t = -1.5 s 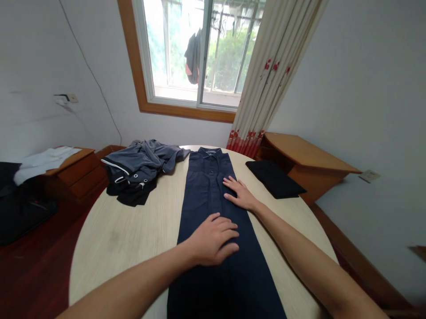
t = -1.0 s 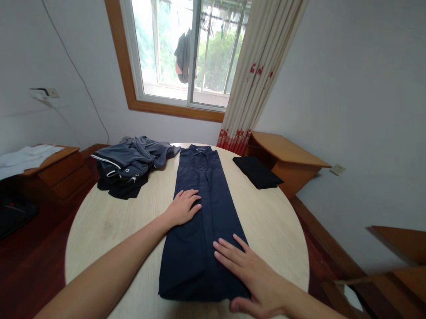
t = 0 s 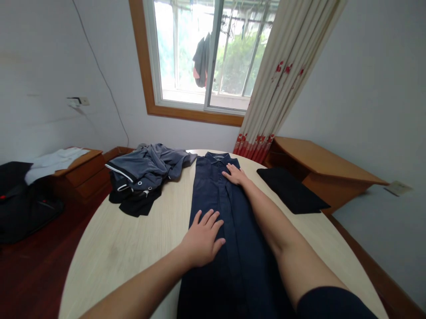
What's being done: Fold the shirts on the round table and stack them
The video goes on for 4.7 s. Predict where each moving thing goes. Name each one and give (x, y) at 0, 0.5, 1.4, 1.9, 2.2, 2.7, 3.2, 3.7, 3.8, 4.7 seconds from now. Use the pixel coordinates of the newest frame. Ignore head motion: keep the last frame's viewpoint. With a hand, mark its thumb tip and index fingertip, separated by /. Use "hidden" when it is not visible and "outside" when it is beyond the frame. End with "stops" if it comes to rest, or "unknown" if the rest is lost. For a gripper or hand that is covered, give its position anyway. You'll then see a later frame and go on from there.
navy blue shirt: (223, 217) (227, 227) (228, 238) (235, 275) (224, 225) (221, 229) (225, 245) (222, 249) stops
left hand: (225, 240)/(224, 222) (225, 239)/(225, 223) (189, 239)/(203, 231) (194, 300)/(213, 304) (202, 196)/(200, 200) (195, 242)/(189, 210) (190, 285)/(188, 257) (197, 199)/(188, 190) (197, 194)/(191, 193) (218, 222)/(218, 206)
right hand: (222, 172)/(226, 165) (224, 193)/(223, 183) (269, 240)/(255, 230) outside (267, 203)/(263, 207) (264, 248)/(263, 238) (279, 312)/(285, 305) (246, 209)/(245, 199) (243, 203)/(242, 195) (221, 223)/(218, 203)

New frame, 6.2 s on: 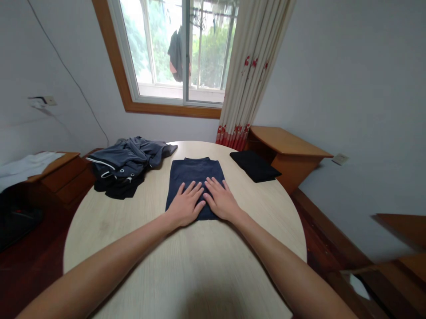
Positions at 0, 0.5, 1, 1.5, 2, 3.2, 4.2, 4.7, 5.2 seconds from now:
navy blue shirt: (197, 186) (198, 189) (201, 205) (200, 204) (201, 205) (197, 188) (198, 195) stops
left hand: (203, 199)/(204, 187) (185, 211)/(186, 196) (198, 186)/(197, 177) (183, 177)/(178, 170) (165, 198)/(176, 194) (175, 192)/(171, 178) (175, 177)/(165, 185) (176, 176)/(169, 175) (189, 192)/(184, 179)
right hand: (206, 192)/(203, 181) (216, 199)/(216, 186) (197, 186)/(195, 175) (209, 176)/(212, 168) (231, 193)/(222, 186) (226, 187)/(227, 186) (220, 177)/(218, 171) (215, 176)/(212, 173) (197, 191)/(199, 178)

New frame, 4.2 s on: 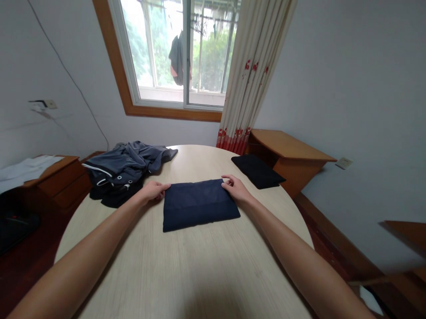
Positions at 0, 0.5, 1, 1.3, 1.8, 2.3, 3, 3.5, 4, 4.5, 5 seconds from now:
navy blue shirt: (199, 204) (198, 203) (196, 203) (198, 204) (198, 197) (193, 204) (194, 209) (189, 237) (196, 251) (217, 180) (258, 163)
left hand: (175, 185)/(164, 194) (176, 185)/(168, 183) (189, 201)/(184, 187) (181, 197)/(174, 187) (191, 213)/(187, 191) (193, 206)/(191, 195) (215, 240)/(214, 252) (183, 213)/(174, 211) (192, 226)/(194, 219) (173, 190)/(172, 186) (175, 190)/(174, 191)
right hand: (223, 185)/(220, 178) (217, 184)/(214, 180) (198, 200)/(200, 186) (218, 188)/(220, 181) (214, 195)/(214, 185) (202, 207)/(204, 214) (214, 191)/(211, 181) (211, 200)/(221, 209) (215, 210)/(214, 203) (227, 153)/(232, 151) (274, 163)/(278, 162)

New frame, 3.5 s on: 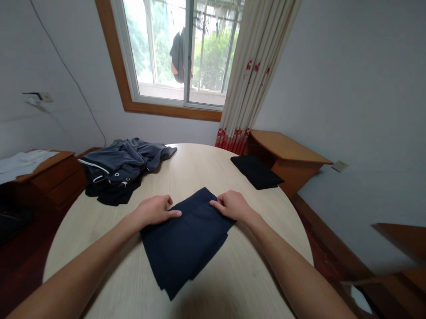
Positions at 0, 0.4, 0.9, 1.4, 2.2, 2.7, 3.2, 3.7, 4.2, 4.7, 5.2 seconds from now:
navy blue shirt: (188, 237) (197, 252) (219, 178) (258, 162) (263, 167) (270, 179) stops
gray-blue polo shirt with white trim: (122, 159) (122, 159) (122, 159) (122, 159) (122, 159) (122, 159) (128, 163) (161, 184) (168, 196) (194, 221) (197, 191)
left hand: (182, 212)/(172, 210) (190, 225)/(192, 218) (172, 188)/(171, 185) (173, 189)/(173, 190) (174, 192)/(173, 194) (151, 176)/(150, 169) (138, 176)/(135, 171) (192, 212)/(200, 210) (182, 208)/(182, 188) (196, 240)/(205, 247) (134, 177)/(143, 172)
right hand: (210, 200)/(219, 208) (213, 210)/(213, 202) (228, 152)/(232, 151) (273, 163)/(277, 163) (249, 176)/(252, 170) (207, 198)/(207, 192) (210, 202)/(209, 194) (211, 196)/(215, 176) (202, 209)/(195, 197) (212, 205)/(206, 195) (242, 182)/(241, 180)

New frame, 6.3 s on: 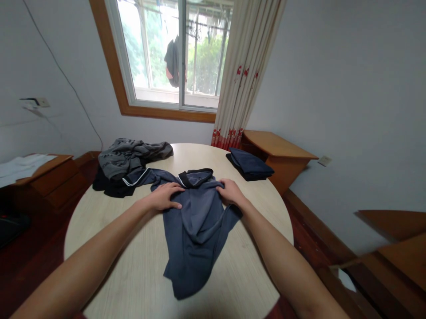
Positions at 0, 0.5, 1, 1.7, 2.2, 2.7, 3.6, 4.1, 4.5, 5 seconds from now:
gray-blue polo shirt with white trim: (195, 222) (195, 236) (194, 245) (203, 218) (198, 142) (204, 198) (188, 213) (190, 215) (188, 220) (191, 218)
left hand: (182, 206)/(185, 191) (190, 187)/(189, 188) (185, 206)/(190, 199) (173, 191)/(173, 187) unknown
right hand: (217, 187)/(215, 185) (193, 218)/(184, 216) (207, 195)/(207, 194) (252, 163)/(253, 163) outside/(416, 60) (255, 91)/(255, 97) (216, 198)/(217, 189) (216, 201)/(218, 192) (220, 207)/(222, 196) (211, 200)/(213, 191)

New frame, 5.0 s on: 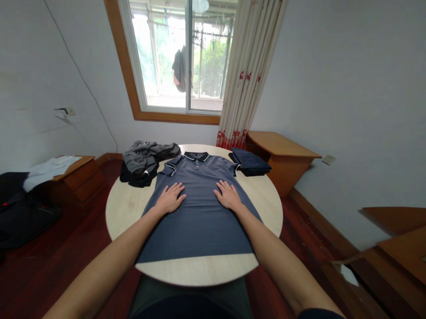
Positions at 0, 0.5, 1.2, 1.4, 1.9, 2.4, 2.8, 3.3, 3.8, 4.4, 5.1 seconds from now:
gray-blue polo shirt with white trim: (198, 204) (197, 205) (200, 217) (200, 219) (198, 220) (199, 220) (200, 221) (203, 224) (201, 224) (200, 217) (199, 213)
left hand: (185, 196)/(185, 188) (169, 193)/(168, 186) (201, 216)/(200, 203) (212, 239)/(212, 221) (191, 190)/(189, 182) (186, 185)/(183, 178) (176, 189)/(172, 182) (162, 183)/(159, 179) (177, 179)/(176, 176) (191, 174)/(191, 170) (189, 171)/(186, 169)
right hand: (214, 191)/(216, 185) (229, 189)/(232, 184) (215, 197)/(217, 188) (210, 200)/(213, 191) (210, 187)/(211, 181) (213, 184)/(216, 178) (223, 189)/(227, 183) (241, 184)/(246, 182) (221, 178)/(223, 174) (212, 173)/(213, 169) (213, 171)/(214, 168)

